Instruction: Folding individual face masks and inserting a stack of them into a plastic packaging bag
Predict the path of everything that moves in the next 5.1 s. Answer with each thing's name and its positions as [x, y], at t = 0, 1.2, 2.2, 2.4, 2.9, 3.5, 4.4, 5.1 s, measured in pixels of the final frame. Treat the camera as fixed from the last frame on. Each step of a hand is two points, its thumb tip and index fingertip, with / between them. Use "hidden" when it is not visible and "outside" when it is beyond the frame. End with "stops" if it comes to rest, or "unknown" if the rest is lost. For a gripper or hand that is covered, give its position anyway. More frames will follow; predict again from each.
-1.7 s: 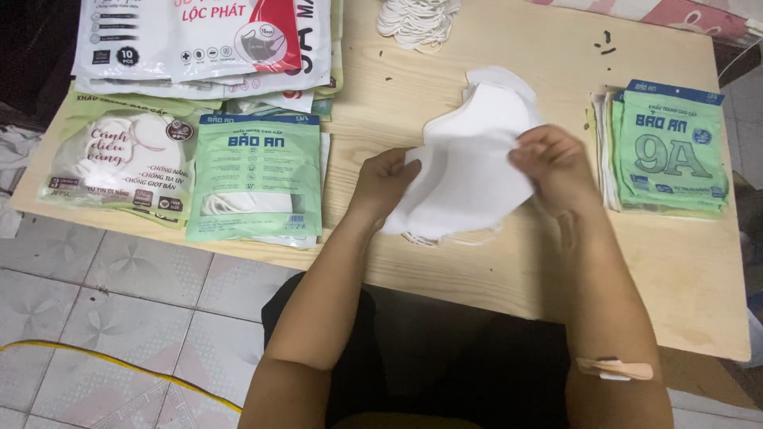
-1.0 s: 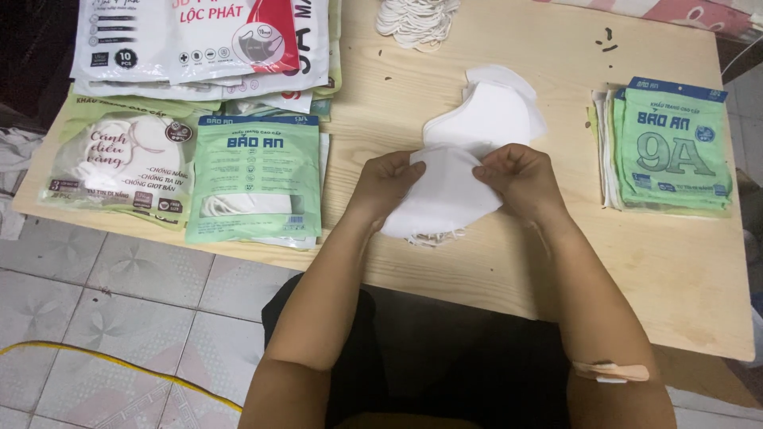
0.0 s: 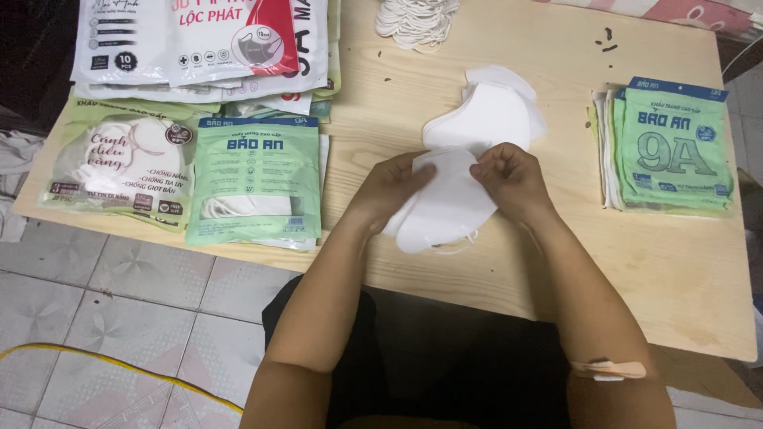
stack of folded white face masks: [427, 205] [423, 192] [429, 192] [429, 192] [425, 193] [421, 189] [423, 202] [433, 194]
white face mask: [479, 120] [498, 119] [482, 125] [482, 126] [481, 126] [520, 111] [444, 190] hidden
left hand: [434, 168]/[436, 155] [407, 168]/[424, 160] [422, 160]/[425, 165] [418, 159]/[422, 165] [415, 158]/[419, 162] [405, 154]/[389, 178] [421, 160]/[424, 163] [416, 162]/[419, 168]
right hand: [475, 171]/[481, 166] [554, 107]/[559, 106] [507, 145]/[535, 116] [522, 138]/[532, 131] [505, 149]/[528, 129] [564, 109]/[578, 104] [473, 162]/[473, 154] [513, 140]/[523, 137]

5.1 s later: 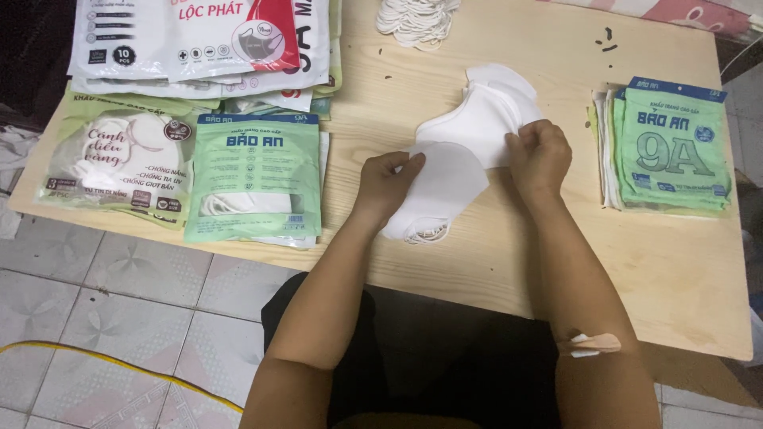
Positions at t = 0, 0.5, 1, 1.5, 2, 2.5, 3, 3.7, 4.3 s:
stack of folded white face masks: [434, 192] [423, 186] [423, 187] [417, 190] [414, 207] [422, 206] [418, 207] [438, 196] [434, 198]
white face mask: [479, 126] [491, 143] [496, 142] [525, 149] [458, 187] [446, 184] [458, 186] hidden hidden
white face mask: hidden hidden hidden hidden [488, 116] [488, 116] [488, 116] [481, 127] [479, 132]
left hand: [417, 160]/[420, 166] [410, 155]/[414, 160] [412, 156]/[416, 161] [408, 153]/[395, 177] [421, 157]/[431, 164] [419, 157]/[424, 161] [421, 156]/[429, 161] [420, 165]/[424, 148] [421, 170]/[433, 161]
right hand: [514, 138]/[524, 135] [535, 146]/[540, 140] [529, 143]/[547, 126] [568, 137]/[584, 120] [484, 167]/[481, 148] [480, 160]/[479, 153] [483, 159]/[480, 157] [507, 156]/[534, 130] [509, 155]/[527, 136]

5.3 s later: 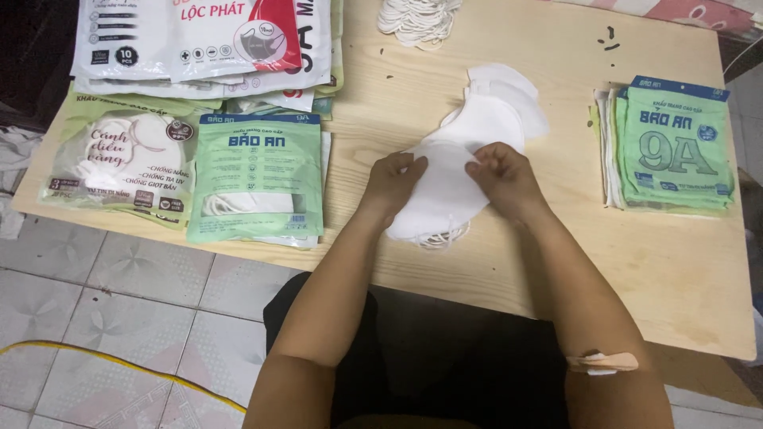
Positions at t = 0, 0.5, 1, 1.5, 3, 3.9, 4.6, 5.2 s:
white face mask: hidden [476, 136] [520, 116] [457, 180] [442, 203] hidden hidden hidden
left hand: [433, 157]/[425, 161] [418, 162]/[416, 164] [414, 155]/[414, 155] [417, 147]/[432, 156] [440, 168]/[446, 178] [434, 170]/[437, 170] [431, 180]/[436, 176] [437, 175]/[440, 170]
right hand: [471, 165]/[475, 158] [498, 152]/[515, 138] [562, 111]/[583, 104] [496, 158]/[498, 148] [461, 184]/[463, 174] [480, 140]/[487, 118] [477, 175]/[478, 147] [515, 154]/[553, 117]

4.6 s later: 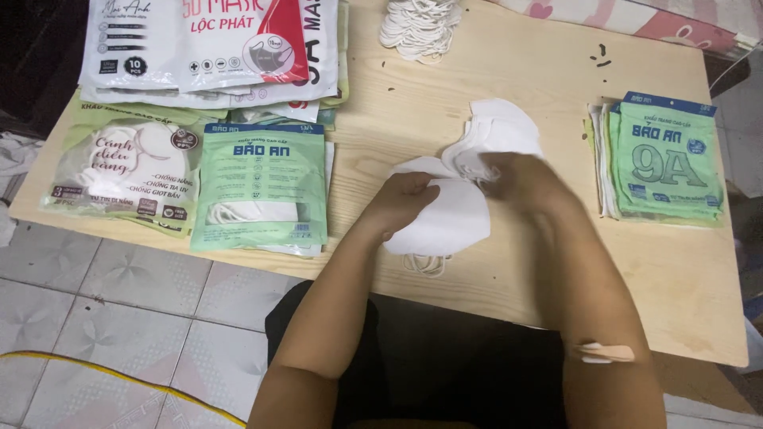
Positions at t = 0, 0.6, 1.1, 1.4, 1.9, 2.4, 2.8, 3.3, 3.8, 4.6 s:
stack of folded white face masks: [439, 211] [446, 210] [439, 208] [421, 209] [433, 214] [436, 207] [435, 210] [432, 216] [439, 209] [423, 220]
white face mask: hidden [503, 145] [521, 133] [488, 191] [449, 201] hidden hidden hidden hidden hidden
white face mask: hidden hidden hidden hidden [499, 137] [496, 146] [508, 140] [448, 201] hidden hidden
white face mask: hidden hidden hidden hidden hidden hidden hidden [497, 139] [493, 146] [474, 182]
left hand: [436, 189]/[440, 185] [442, 184]/[443, 179] [429, 176]/[434, 174] [424, 173]/[430, 172] [430, 174]/[436, 174] [423, 173]/[428, 170] [417, 183]/[432, 177] [428, 169]/[432, 169] [426, 172]/[428, 175] [415, 165]/[420, 168]
right hand: [480, 184]/[480, 157] [515, 163]/[552, 129] [562, 119]/[571, 113] [509, 160]/[513, 149] [463, 177]/[466, 174] [511, 160]/[544, 133] [543, 127]/[547, 124] [464, 179]/[467, 177] [510, 154]/[543, 132] [494, 170]/[498, 164]

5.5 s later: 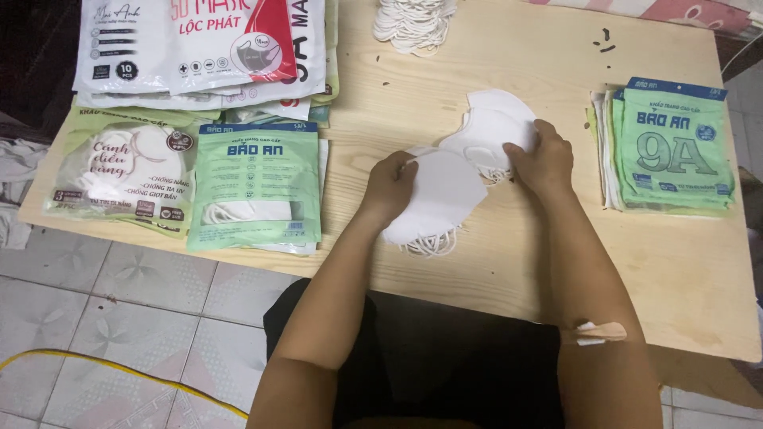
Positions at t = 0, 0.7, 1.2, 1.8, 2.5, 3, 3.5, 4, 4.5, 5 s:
white face mask: [490, 136] [503, 121] [452, 189] hidden hidden hidden hidden hidden hidden hidden
white face mask: hidden hidden hidden [492, 138] [525, 122] [463, 180] [453, 181] [452, 185] [459, 170] [437, 195]
left hand: [409, 161]/[419, 163] [413, 175]/[427, 167] [431, 158]/[431, 164] [417, 165]/[419, 166] [417, 158]/[420, 150] [409, 157]/[421, 157] [419, 158]/[429, 155] [416, 159]/[427, 159] [407, 162]/[418, 163] [412, 165]/[418, 164]
right hand: [509, 145]/[539, 123] [555, 106]/[558, 107] [485, 164]/[485, 161] [505, 145]/[537, 120] [563, 116]/[584, 93] [496, 159]/[498, 140] [488, 154]/[488, 149] [482, 165]/[488, 146] [508, 136]/[512, 134] [464, 163]/[464, 158]

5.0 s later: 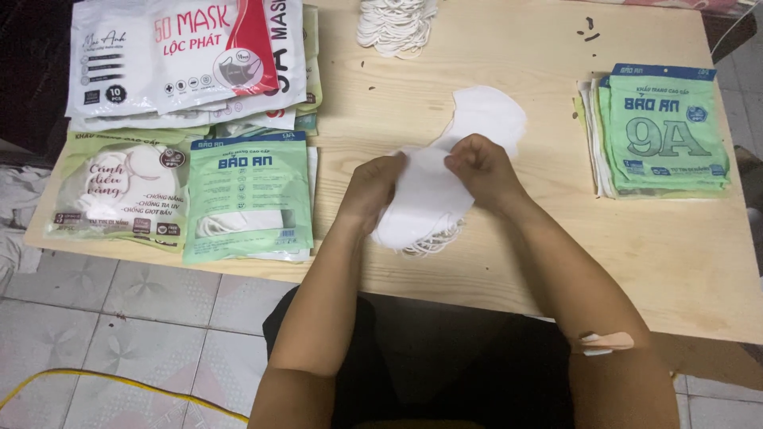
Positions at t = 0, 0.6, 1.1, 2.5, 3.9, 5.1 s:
white face mask: [486, 120] [472, 149] [482, 154] [438, 196] hidden hidden
white face mask: hidden hidden hidden [496, 136] [434, 188] hidden
white face mask: hidden hidden hidden hidden [492, 127] [455, 162]
right hand: [452, 161]/[451, 156] [492, 143]/[496, 146] [503, 155]/[510, 145] [521, 144]/[547, 121] [483, 140]/[480, 144] [482, 162]/[493, 121]

